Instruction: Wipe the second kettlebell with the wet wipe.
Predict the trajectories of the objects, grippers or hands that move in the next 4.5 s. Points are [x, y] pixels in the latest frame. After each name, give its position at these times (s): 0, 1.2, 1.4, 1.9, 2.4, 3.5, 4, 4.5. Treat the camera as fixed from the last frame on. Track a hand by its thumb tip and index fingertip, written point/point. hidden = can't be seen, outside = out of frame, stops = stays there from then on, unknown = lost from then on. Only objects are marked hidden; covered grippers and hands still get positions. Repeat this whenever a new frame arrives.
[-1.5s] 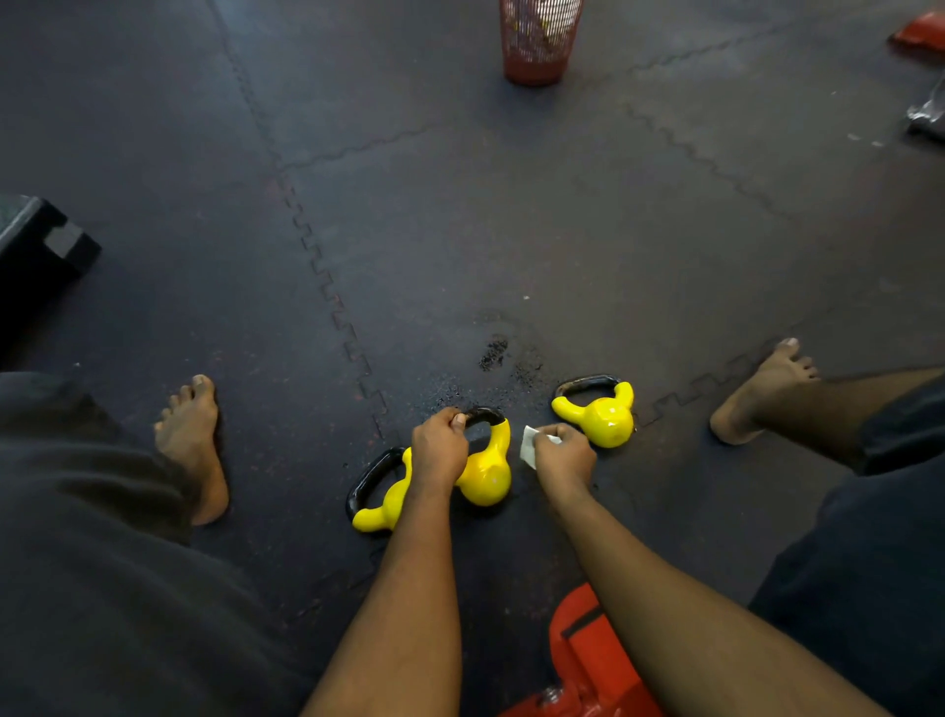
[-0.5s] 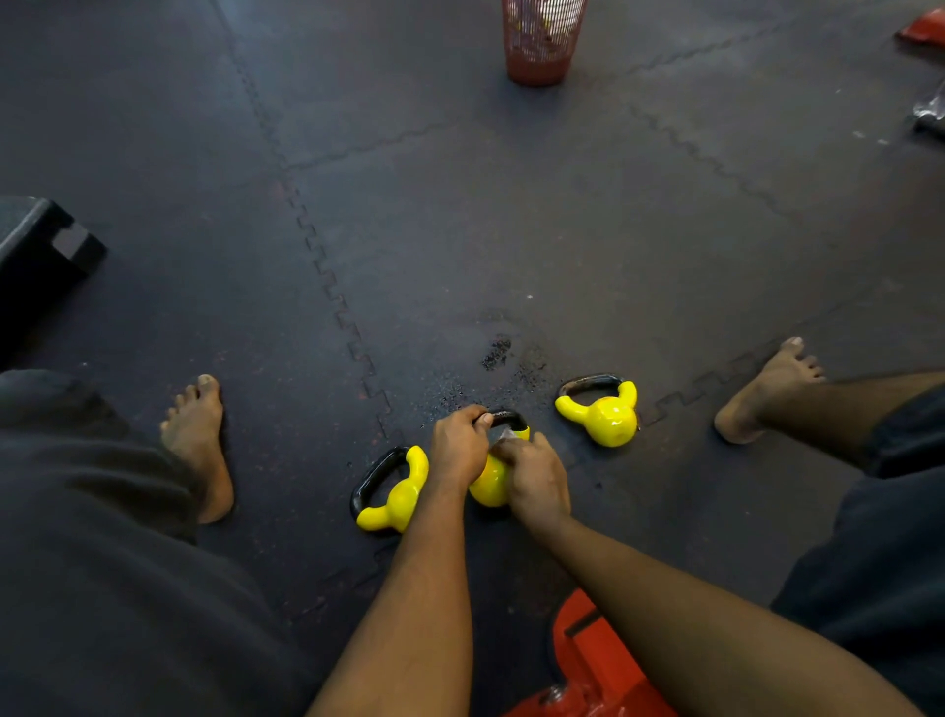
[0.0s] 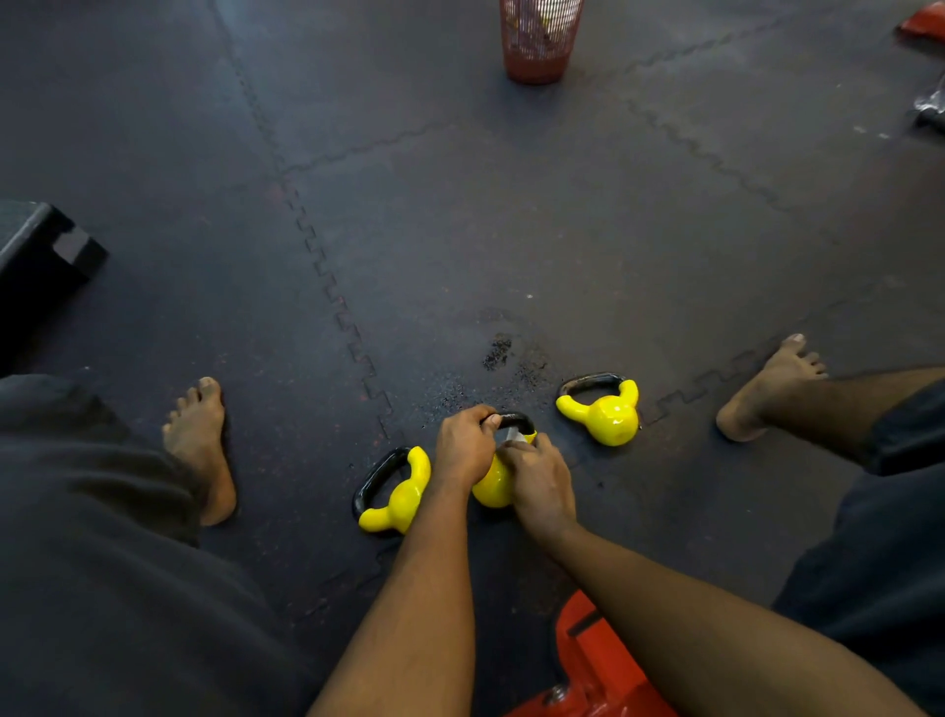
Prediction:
white wet wipe: [514, 438] [520, 440] [528, 452] [525, 436] [522, 421] [527, 413] [520, 418] [507, 416]
left hand: [493, 414]/[496, 412] [475, 417]/[479, 414] [481, 419]/[486, 414] [500, 420]/[504, 419] [481, 420]/[479, 423] [485, 417]/[485, 424] [487, 418]/[491, 422] [478, 438]/[484, 443]
right hand: [510, 461]/[500, 454] [511, 440]/[515, 436] [534, 421]/[535, 424] [541, 414]/[544, 415] [518, 433]/[515, 408] [523, 446]/[523, 406] [532, 425]/[520, 413] [512, 419]/[497, 420]

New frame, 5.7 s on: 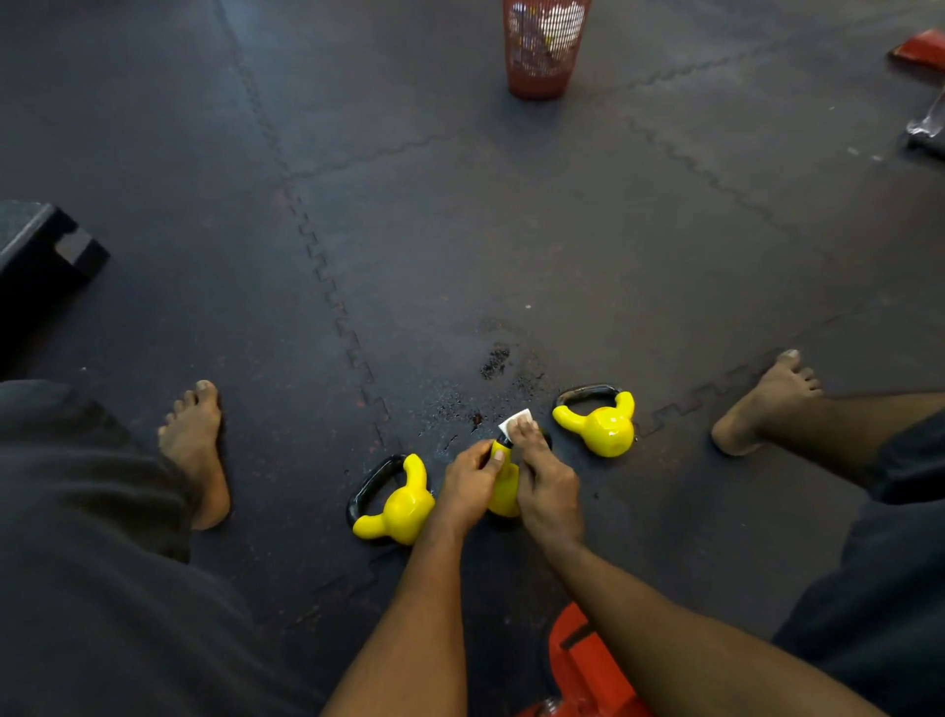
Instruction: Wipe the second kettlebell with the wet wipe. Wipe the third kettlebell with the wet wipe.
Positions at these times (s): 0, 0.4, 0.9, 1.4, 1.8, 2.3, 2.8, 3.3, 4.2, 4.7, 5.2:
yellow kettlebell with black handle: [505, 480] [512, 481] [511, 479] [503, 461] [512, 406] [502, 404] stops
yellow kettlebell with black handle: [400, 506] [400, 506] [400, 506] [400, 506] [400, 506] [400, 506] [400, 504] [403, 506] [437, 492] [431, 483] [434, 483]
white wet wipe: [515, 424] [527, 424] [539, 423] [542, 426] [549, 414] [525, 429] [465, 455] [455, 464] [471, 459] [453, 455] [460, 452]
left hand: [502, 452]/[502, 449] [505, 454]/[503, 450] [503, 450]/[493, 447] [489, 424]/[474, 421] [483, 382]/[474, 395] [467, 407]/[469, 406] [361, 464]/[355, 469] [371, 483]/[356, 489] [417, 461]/[419, 450] [414, 446]/[415, 446] [417, 441]/[421, 445]
right hand: [523, 460]/[511, 422] [547, 430]/[527, 426] [541, 432]/[525, 426] [544, 422]/[542, 421] [551, 419]/[548, 406] [526, 431]/[521, 421] [469, 461]/[464, 447] [458, 472]/[453, 457] [461, 467]/[463, 449] [441, 464]/[434, 451] [438, 464]/[437, 448]

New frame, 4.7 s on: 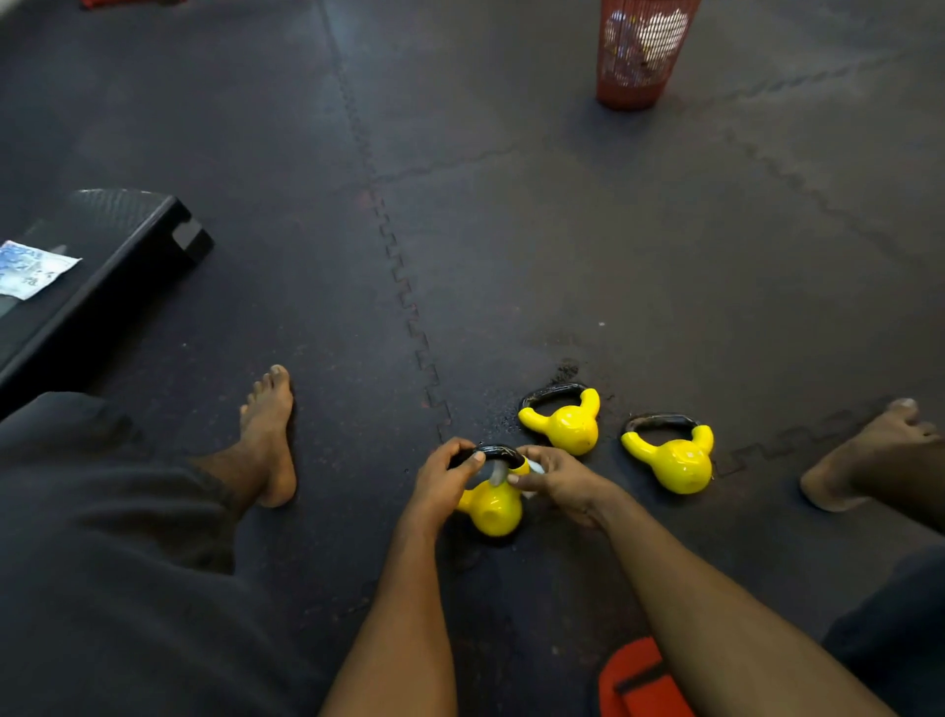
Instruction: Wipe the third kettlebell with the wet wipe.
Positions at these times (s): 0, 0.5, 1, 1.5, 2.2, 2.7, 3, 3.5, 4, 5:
white wet wipe: [517, 470] [524, 468] [519, 463] [510, 464] [513, 462] [533, 477] [535, 452] [529, 462] [534, 466] [537, 463]
left hand: [478, 456]/[479, 456] [481, 451]/[485, 456] [485, 442]/[484, 453] [482, 446]/[480, 457] [485, 446]/[482, 450] [483, 448]/[491, 430] [483, 450]/[492, 431] [483, 449]/[491, 434] [493, 447]/[501, 432] [480, 450]/[484, 434]
right hand: [504, 478]/[497, 463] [501, 478]/[501, 461] [503, 462]/[520, 454] [503, 464]/[508, 451] [511, 460]/[525, 449] [512, 489]/[539, 463] [509, 478]/[539, 440] [499, 492]/[521, 452] [509, 493]/[526, 458] [522, 469]/[533, 459]

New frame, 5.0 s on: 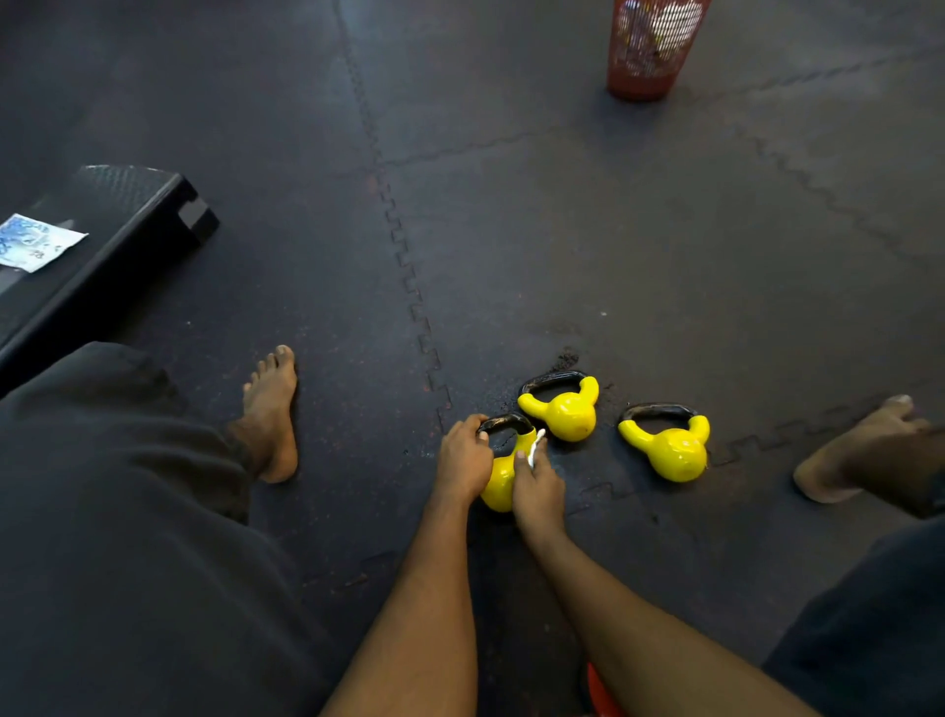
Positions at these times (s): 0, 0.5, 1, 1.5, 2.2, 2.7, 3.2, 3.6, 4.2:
white wet wipe: [534, 446] [521, 423] [520, 419] [533, 418] [540, 431] [543, 434] [536, 426] [537, 433] [534, 434]
left hand: [480, 431]/[483, 417] [482, 436]/[487, 423] [485, 437]/[484, 431] [498, 433]/[498, 427] [506, 439]/[509, 434] [511, 439]/[515, 432] [505, 437]/[509, 431] stops
right hand: [520, 452]/[531, 443] [507, 449]/[510, 426] [529, 398]/[508, 410] [543, 418]/[532, 408] [547, 427]/[529, 432] [551, 432]/[537, 443] [544, 422]/[533, 428] [546, 431]/[539, 419] [543, 434]/[533, 422]

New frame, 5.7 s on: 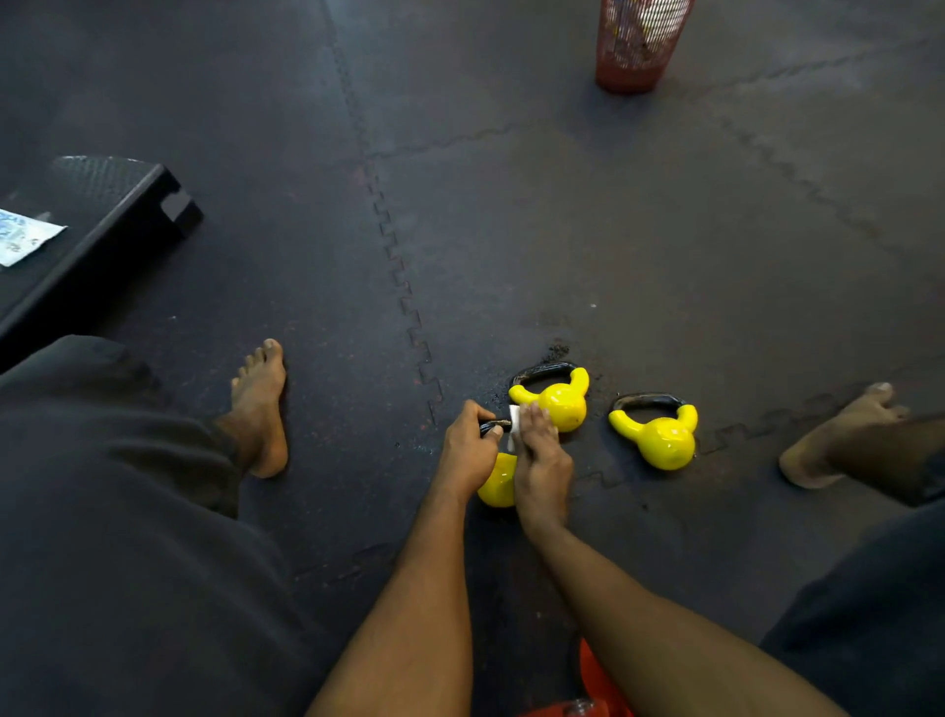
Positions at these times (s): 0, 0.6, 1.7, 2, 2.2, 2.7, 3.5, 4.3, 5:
white wet wipe: [515, 424] [516, 426] [530, 423] [546, 435] [545, 432] [522, 424] [502, 428] [515, 433] [503, 427]
left hand: [495, 429]/[493, 424] [499, 428]/[495, 425] [511, 432]/[508, 424] [510, 433]/[505, 426] [508, 431]/[503, 424] [491, 416]/[493, 405] [507, 422]/[507, 421] [511, 430]/[517, 415] [488, 439]/[495, 411]
right hand: [521, 438]/[525, 406] [524, 432]/[521, 406] [534, 418]/[530, 429] [548, 425]/[531, 430] [550, 424]/[531, 430] [516, 418]/[526, 409] [509, 455]/[520, 434] [525, 463]/[537, 442] [518, 457]/[528, 436]

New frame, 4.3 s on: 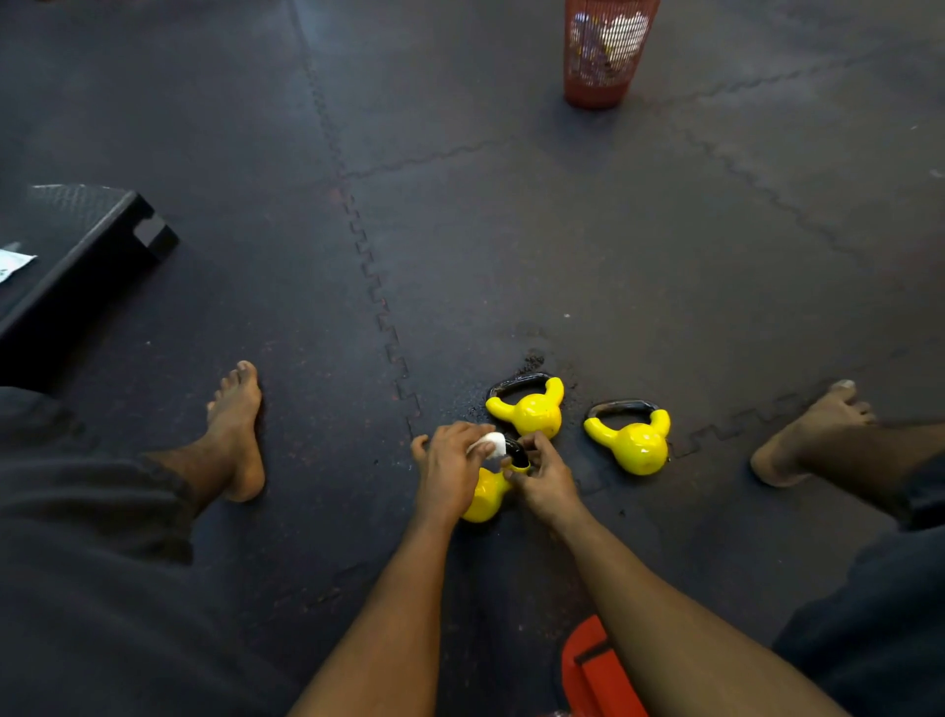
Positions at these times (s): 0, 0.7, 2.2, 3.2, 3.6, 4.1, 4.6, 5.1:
white wet wipe: [489, 445] [477, 439] [480, 432] [493, 439] [492, 465] [502, 443] [493, 439] [482, 437]
left hand: [485, 442]/[490, 427] [463, 451]/[469, 424] [471, 435]/[476, 423] [500, 442]/[508, 427] [505, 436]/[488, 461] [510, 445]/[512, 424] [503, 435]/[497, 430] [496, 442]/[486, 432]

